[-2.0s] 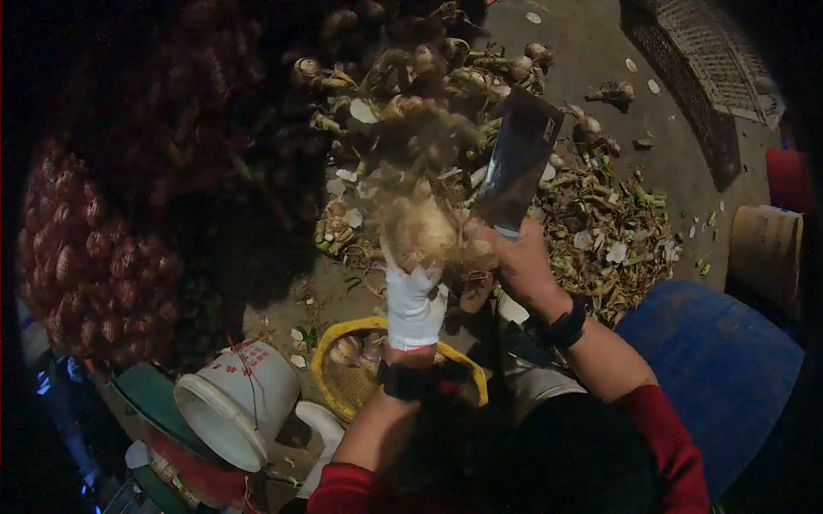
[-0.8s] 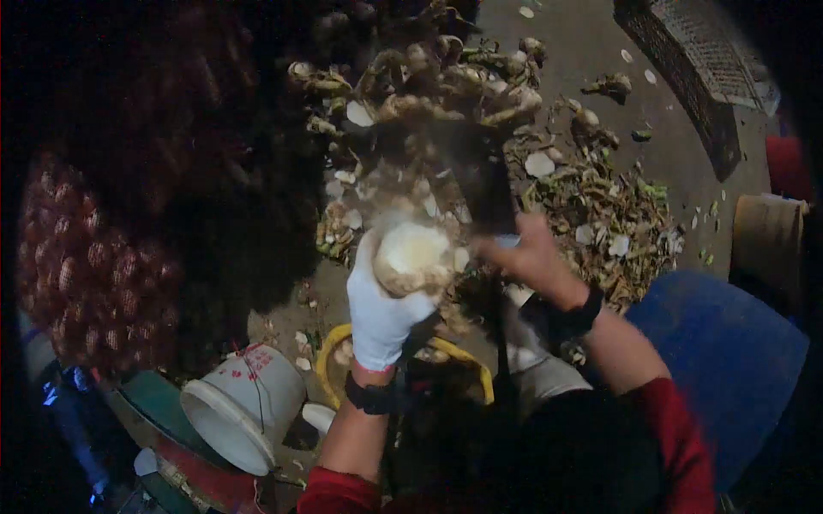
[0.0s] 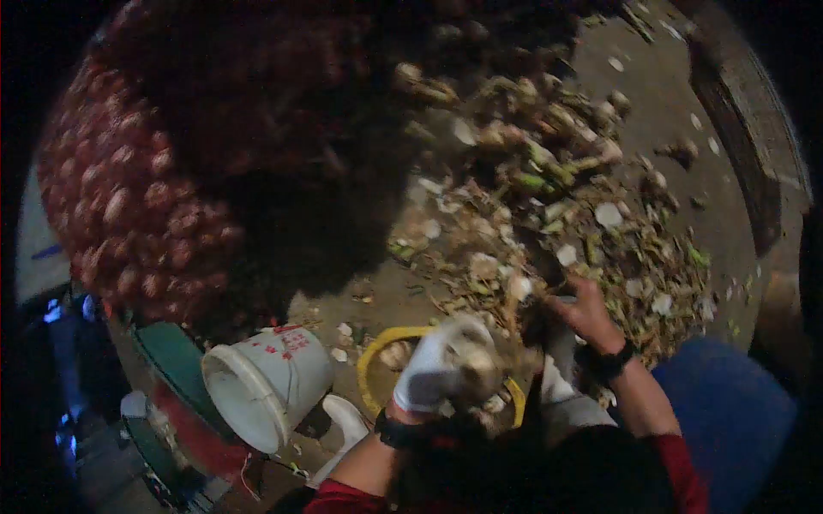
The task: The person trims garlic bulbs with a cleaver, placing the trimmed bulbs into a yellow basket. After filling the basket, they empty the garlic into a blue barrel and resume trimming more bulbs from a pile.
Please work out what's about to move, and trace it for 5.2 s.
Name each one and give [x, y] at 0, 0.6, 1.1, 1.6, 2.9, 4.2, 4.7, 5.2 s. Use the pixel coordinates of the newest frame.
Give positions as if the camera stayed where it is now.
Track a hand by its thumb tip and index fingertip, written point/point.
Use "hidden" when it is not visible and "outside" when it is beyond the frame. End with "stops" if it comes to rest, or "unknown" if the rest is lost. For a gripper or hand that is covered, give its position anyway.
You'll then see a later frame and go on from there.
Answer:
steel cleaver: [543, 261] [561, 264] [481, 262] [474, 302] [538, 285] [549, 242] [485, 271] [518, 255]
garlic bulb: hidden [331, 161] [470, 235] [486, 268] [490, 288] hidden hidden hidden
garlic bulb: hidden hidden hidden hidden hidden [427, 189] [498, 244] [496, 290]
left hand: [475, 363]/[480, 336] [351, 154]/[336, 161] [473, 276]/[441, 209] [492, 275]/[476, 239] [468, 276]/[472, 251] [441, 213]/[419, 200] [505, 267]/[495, 220] [519, 303]/[502, 255]
right hand: [547, 298]/[551, 282] [559, 303]/[561, 293] [530, 291]/[532, 257] [538, 306]/[540, 280] [545, 308]/[543, 276] [550, 287]/[554, 277] [541, 293]/[546, 270] [577, 260]/[577, 241]

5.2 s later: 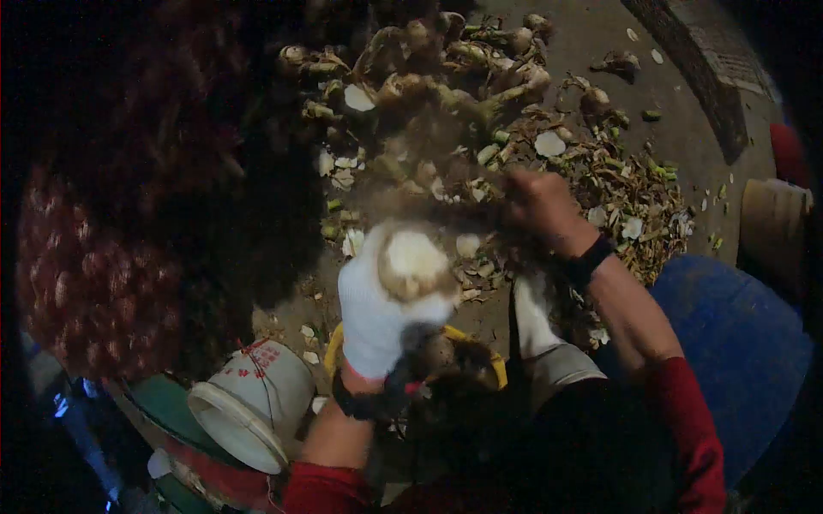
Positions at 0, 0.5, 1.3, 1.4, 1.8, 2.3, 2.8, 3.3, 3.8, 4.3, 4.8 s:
steel cleaver: [450, 212] [463, 190] [505, 135] [504, 130] [432, 254] [441, 260] [506, 155] [529, 143] [518, 132] [497, 153] [428, 275]
garlic bulb: [414, 265] [384, 249] hidden hidden hidden hidden hidden hidden hidden hidden hidden
garlic bulb: hidden hidden [465, 212] [467, 219] [443, 217] [434, 227] [417, 218] [380, 302] hidden hidden hidden
garlic bulb: hidden hidden hidden hidden hidden hidden hidden hidden [445, 182] [434, 217] [422, 231]
left hand: [446, 273]/[410, 222] [396, 259]/[378, 209] [446, 222]/[441, 189] [458, 239]/[447, 190] [466, 237]/[446, 192] [461, 258]/[432, 208] [450, 231]/[416, 187] [400, 311]/[397, 287] [455, 198]/[435, 152] [467, 246]/[417, 168] [455, 259]/[416, 207]
right hand: [520, 201]/[514, 180] [486, 235]/[492, 229] [489, 197]/[490, 200] [483, 200]/[484, 199] [507, 259]/[502, 233] [498, 244]/[498, 222] [504, 219]/[506, 195] [521, 196]/[527, 197] [514, 188]/[514, 178] [488, 213]/[491, 203] [505, 255]/[490, 214]

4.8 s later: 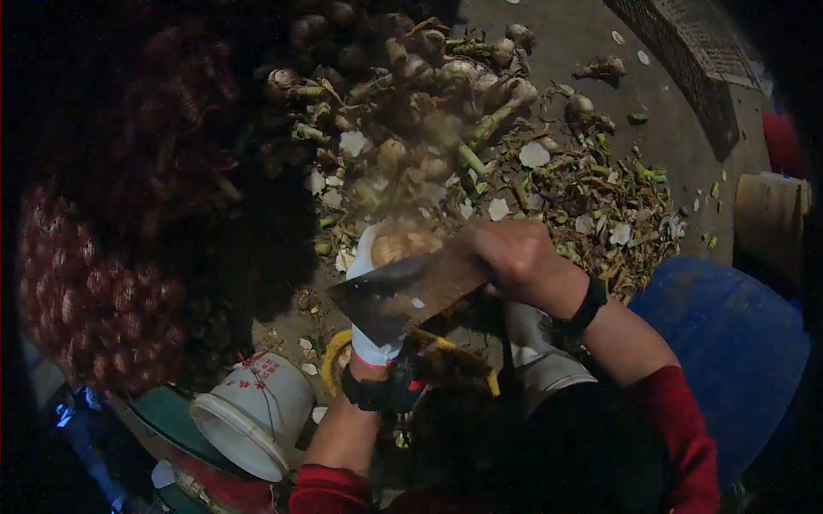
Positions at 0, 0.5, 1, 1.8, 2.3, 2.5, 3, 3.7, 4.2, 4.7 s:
steel cleaver: [411, 290] [494, 168] [458, 203] [491, 174] [569, 130] [537, 132] [419, 273] [494, 179] [484, 213] [522, 168]
garlic bulb: [404, 249] [429, 245] [382, 282] [399, 376] hidden hidden hidden hidden hidden hidden
garlic bulb: hidden hidden hidden hidden [498, 165] [489, 211] [431, 239] [428, 257] [424, 325] hidden
left hand: [435, 275]/[398, 227] [458, 269]/[409, 206] [360, 284]/[355, 243] [406, 382]/[404, 352] [495, 220]/[498, 190] [470, 271]/[445, 208] [455, 269]/[429, 219] [453, 280]/[409, 210] [431, 320]/[411, 269] [422, 164]/[403, 137]
right hand: [487, 268]/[468, 231] [477, 248]/[474, 230] [481, 248]/[480, 224] [493, 221]/[498, 209] [540, 173]/[540, 182] [507, 184]/[504, 187] [495, 281]/[490, 255] [507, 230]/[505, 221] [495, 258]/[498, 248] [509, 215]/[513, 215]

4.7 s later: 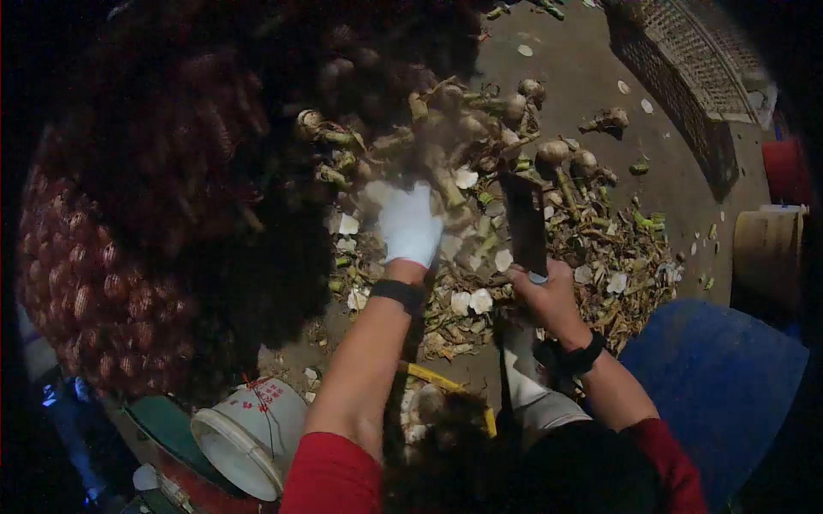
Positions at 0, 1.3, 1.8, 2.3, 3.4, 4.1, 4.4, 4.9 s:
steel cleaver: [526, 225] [424, 335] [462, 283] [485, 268] [566, 206] [439, 319] [517, 230] [513, 221]
garlic bulb: hidden [442, 289] [426, 307] [434, 298] hidden hidden hidden hidden
garlic bulb: hidden [475, 225] [475, 225] [475, 225] hidden [454, 271] [479, 341] [422, 276]
left hand: [436, 216]/[420, 188] [446, 293]/[419, 253] [444, 315]/[414, 275] [454, 315]/[435, 262] [480, 223]/[491, 199] [459, 286]/[454, 240] [481, 321]/[461, 283] [436, 291]/[404, 229]
right hand: [512, 268]/[516, 267] [497, 318]/[499, 308] [505, 283]/[499, 266] [482, 312]/[477, 283] [548, 252]/[551, 257] [509, 301]/[516, 289] [544, 247]/[545, 234] [498, 284]/[501, 269]

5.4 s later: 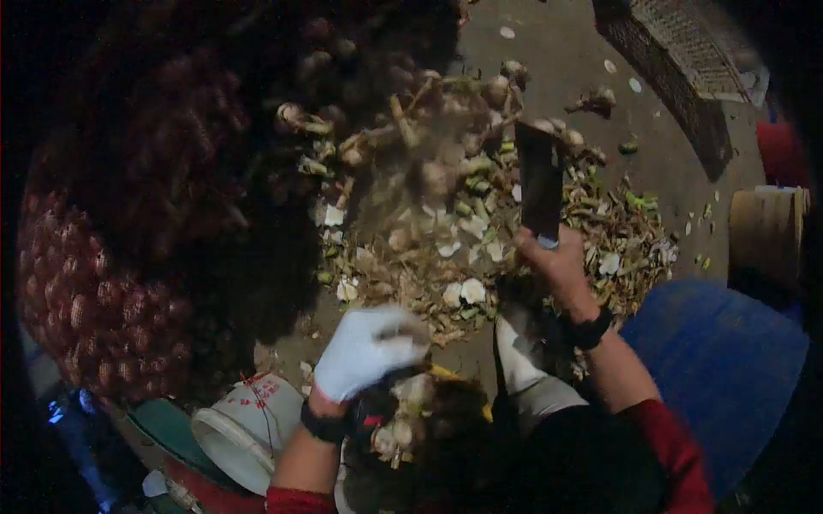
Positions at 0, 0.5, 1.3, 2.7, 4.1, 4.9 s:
steel cleaver: [540, 182] [551, 173] [417, 323] [508, 220] [490, 192] [416, 317]
garlic bulb: hidden [484, 236] [429, 276] [418, 389] hidden hidden
garlic bulb: hidden hidden hidden hidden [445, 279] [419, 280]
left hand: [418, 345]/[418, 330] [488, 263]/[464, 207] [429, 267]/[424, 241] [432, 411]/[436, 376] [463, 298]/[452, 248] [441, 293]/[418, 252]
right hand: [522, 235]/[524, 236] [510, 232]/[512, 221] [494, 310]/[480, 281] [514, 261]/[514, 242] [462, 264]/[461, 252] [483, 291]/[481, 277]

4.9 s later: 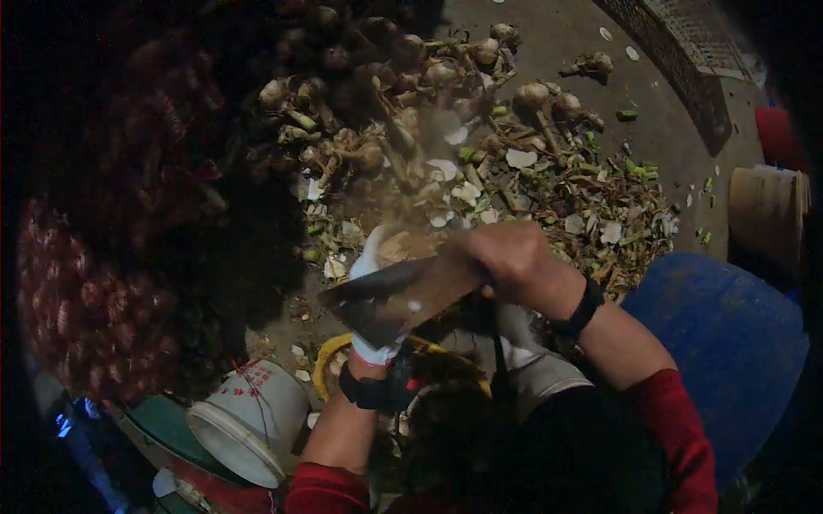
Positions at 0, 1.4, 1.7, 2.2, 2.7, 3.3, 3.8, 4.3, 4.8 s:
steel cleaver: [405, 293] [536, 135] [490, 128] [397, 267] [495, 161] [461, 195] [453, 248] [507, 144] [438, 184]
garlic bulb: hidden [403, 102] [455, 216] [408, 229] [430, 274] [397, 259] [365, 297] hidden hidden
garlic bulb: hidden hidden hidden hidden hidden hidden hidden [415, 123] [436, 162]
left hand: [432, 265]/[404, 221] [408, 134]/[378, 105] [470, 243]/[438, 184] [429, 263]/[407, 219] [450, 277]/[406, 224] [385, 267]/[382, 220] [313, 293]/[349, 233] [430, 154]/[399, 120] [440, 190]/[418, 151]
right hand: [478, 261]/[475, 245] [517, 187]/[522, 193] [476, 194]/[473, 191] [483, 272]/[476, 245] [514, 202]/[508, 188] [485, 235]/[488, 225] [466, 260]/[465, 244] [507, 199]/[510, 202] [494, 208]/[498, 186]

